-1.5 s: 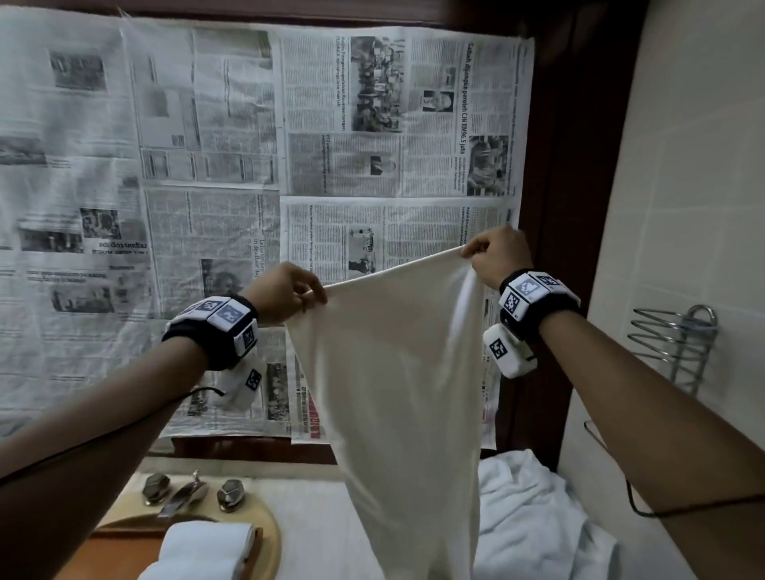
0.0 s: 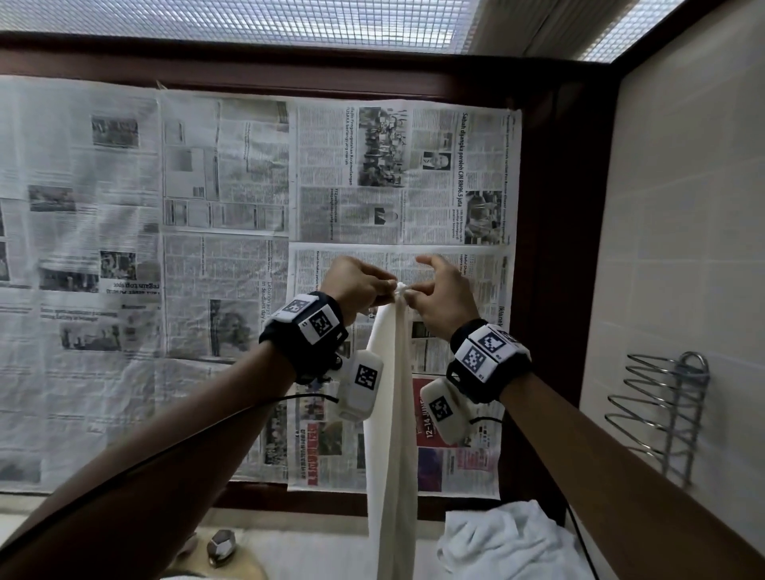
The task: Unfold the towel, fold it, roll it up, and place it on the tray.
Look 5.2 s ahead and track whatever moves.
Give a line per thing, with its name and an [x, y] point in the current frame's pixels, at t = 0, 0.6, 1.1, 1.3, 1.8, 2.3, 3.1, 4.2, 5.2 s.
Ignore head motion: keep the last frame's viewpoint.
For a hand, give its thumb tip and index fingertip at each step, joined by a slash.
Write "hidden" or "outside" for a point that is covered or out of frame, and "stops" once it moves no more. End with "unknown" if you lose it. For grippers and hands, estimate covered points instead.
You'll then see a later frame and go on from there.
white hand towel: [392, 448] [394, 451] [384, 454] [376, 455] [378, 446] [390, 471] outside outside outside
left hand: [393, 287]/[393, 286] [397, 291]/[397, 287] [369, 287]/[378, 298] [352, 296]/[358, 294] [339, 280]/[340, 263] [335, 261]/[334, 257] [325, 569]/[325, 564] [336, 524]/[340, 521] outside
right hand: [404, 294]/[417, 257] [403, 298]/[430, 269] [406, 336]/[409, 330] [417, 310]/[424, 306] [412, 286]/[426, 273] [441, 249]/[445, 249] [408, 550]/[410, 550] [390, 524]/[387, 521] outside

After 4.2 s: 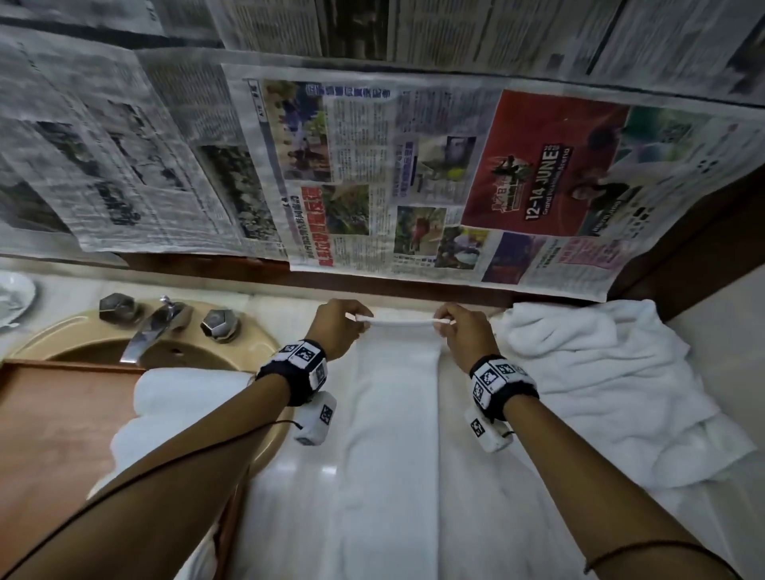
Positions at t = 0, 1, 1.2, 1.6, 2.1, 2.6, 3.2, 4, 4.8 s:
white hand towel: [392, 460] [389, 504] [389, 478] [390, 441] [390, 439] [392, 446] [386, 467] [388, 466] [389, 489]
left hand: [364, 325]/[369, 321] [383, 448]/[380, 400] [384, 412]/[382, 369] [384, 366]/[384, 331] [389, 389]/[388, 358] [376, 381]/[374, 352] [385, 432]/[386, 398] [373, 527]/[373, 480] outside
right hand: [439, 327]/[437, 325] [407, 464]/[420, 402] [408, 428]/[419, 373] [407, 382]/[416, 336] [406, 396]/[409, 366] [417, 383]/[423, 356] [401, 439]/[410, 406] [394, 543]/[403, 501] outside

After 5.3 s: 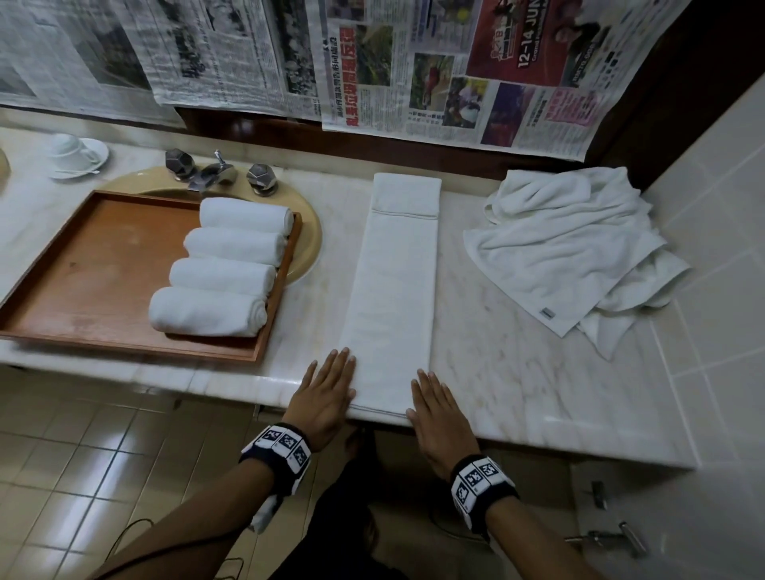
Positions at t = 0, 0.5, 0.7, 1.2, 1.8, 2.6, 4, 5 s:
white hand towel: [394, 293] [392, 296] [393, 298] [394, 297] [394, 299] [395, 298] [395, 291] [396, 277]
left hand: [351, 390]/[352, 357] [353, 423]/[362, 395] [342, 430]/[354, 399] [351, 397]/[352, 396] [341, 416]/[347, 408] [345, 387]/[356, 386] [360, 391]/[357, 372] [356, 370]/[358, 349]
right hand: [412, 406]/[416, 387] [417, 436]/[414, 415] [409, 451]/[416, 424] [422, 406]/[417, 401] [429, 402]/[424, 401] [427, 398]/[422, 397] [420, 405]/[424, 384] [421, 387]/[422, 358]

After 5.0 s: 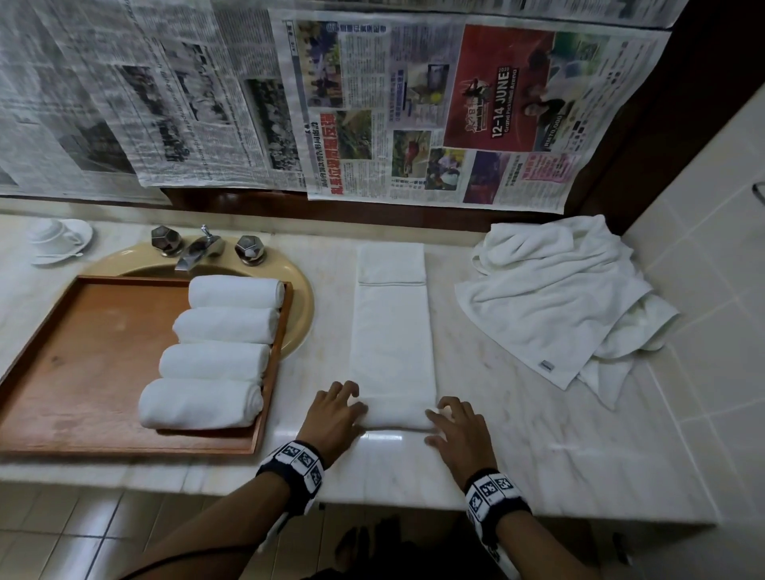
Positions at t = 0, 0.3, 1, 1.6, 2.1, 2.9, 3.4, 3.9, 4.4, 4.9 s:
left hand: [360, 449]/[360, 426] [360, 413]/[362, 408] [361, 394]/[366, 393] [362, 404]/[361, 396] [361, 384]/[367, 366] [356, 391]/[365, 374] [359, 369]/[363, 361] [368, 385]/[364, 358] [364, 376]/[366, 357] [366, 367]/[372, 359]
right hand: [429, 462]/[427, 430] [432, 414]/[426, 407] [433, 393]/[431, 391] [436, 406]/[429, 394] [432, 376]/[436, 371] [426, 394]/[423, 375] [428, 366]/[434, 362] [421, 391]/[423, 364] [427, 377]/[428, 365] [427, 364]/[431, 361]

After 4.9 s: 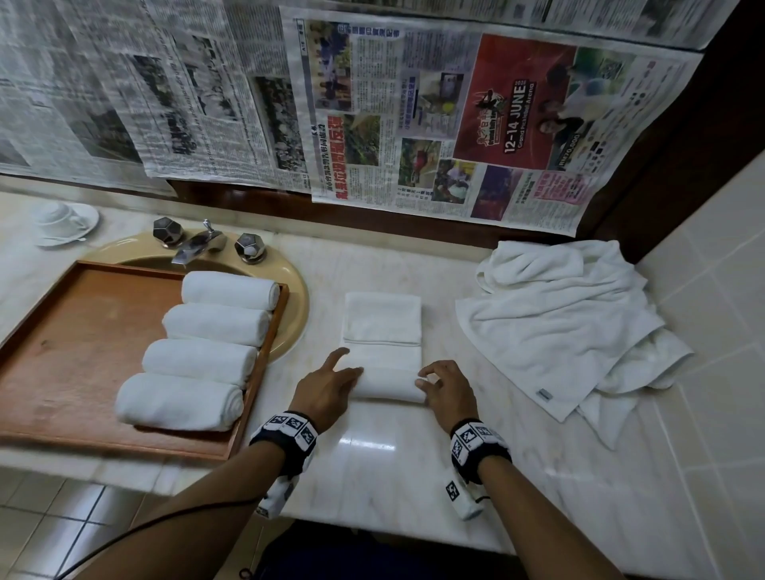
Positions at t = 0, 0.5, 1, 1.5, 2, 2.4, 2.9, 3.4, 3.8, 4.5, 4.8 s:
white hand towel: [384, 356] [380, 356] [379, 361] [381, 380] [379, 387] [375, 375] [379, 366] [378, 358] [379, 347] [377, 331] [378, 330]
left hand: [353, 380]/[361, 372] [356, 390]/[357, 363] [357, 384]/[355, 361] [366, 413]/[382, 386] [360, 426]/[377, 397] [362, 425]/[377, 396] [365, 406]/[377, 384] [360, 428]/[370, 382] [364, 377]/[373, 352] [358, 353]/[369, 327] [363, 343]/[372, 322]
right hand: [417, 382]/[421, 380] [409, 394]/[415, 374] [408, 373]/[420, 374] [422, 389]/[403, 376] [404, 314]/[406, 312] [422, 297]/[428, 296] [388, 421]/[393, 388] [393, 381]/[394, 372] [387, 405]/[391, 370] [388, 344]/[392, 325] [386, 358]/[388, 332]

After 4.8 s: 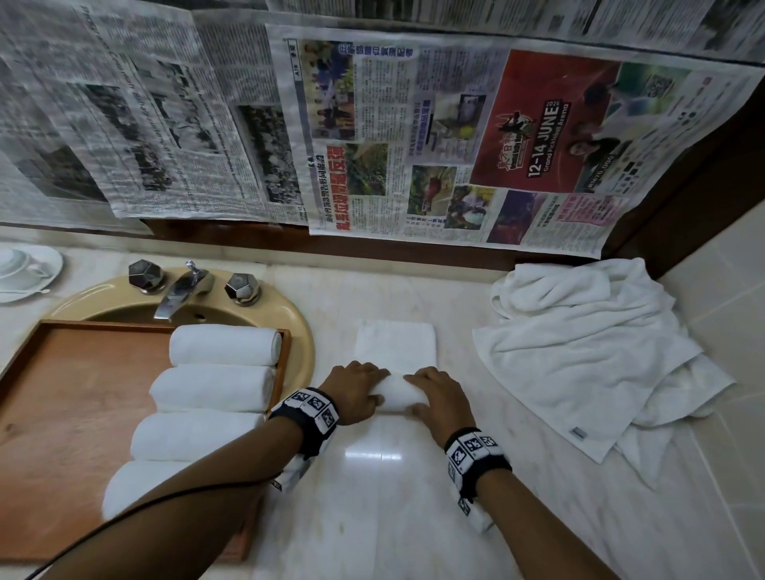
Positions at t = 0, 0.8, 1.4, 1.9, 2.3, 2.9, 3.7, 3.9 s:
white hand towel: [396, 378] [395, 361] [402, 368] [402, 384] [407, 378] [411, 398] [419, 418] [419, 419]
left hand: [381, 396]/[387, 368] [381, 372]/[392, 351] [378, 378]/[385, 345] [388, 387]/[393, 365] [401, 390]/[395, 356] [401, 427]/[403, 374] [414, 446]/[426, 386] [411, 446]/[426, 388]
right hand: [407, 409]/[407, 378] [420, 401]/[403, 366] [414, 372]/[412, 348] [413, 405]/[418, 375] [416, 383]/[419, 362] [419, 417]/[422, 387] [442, 432]/[427, 406] [441, 438]/[427, 413]

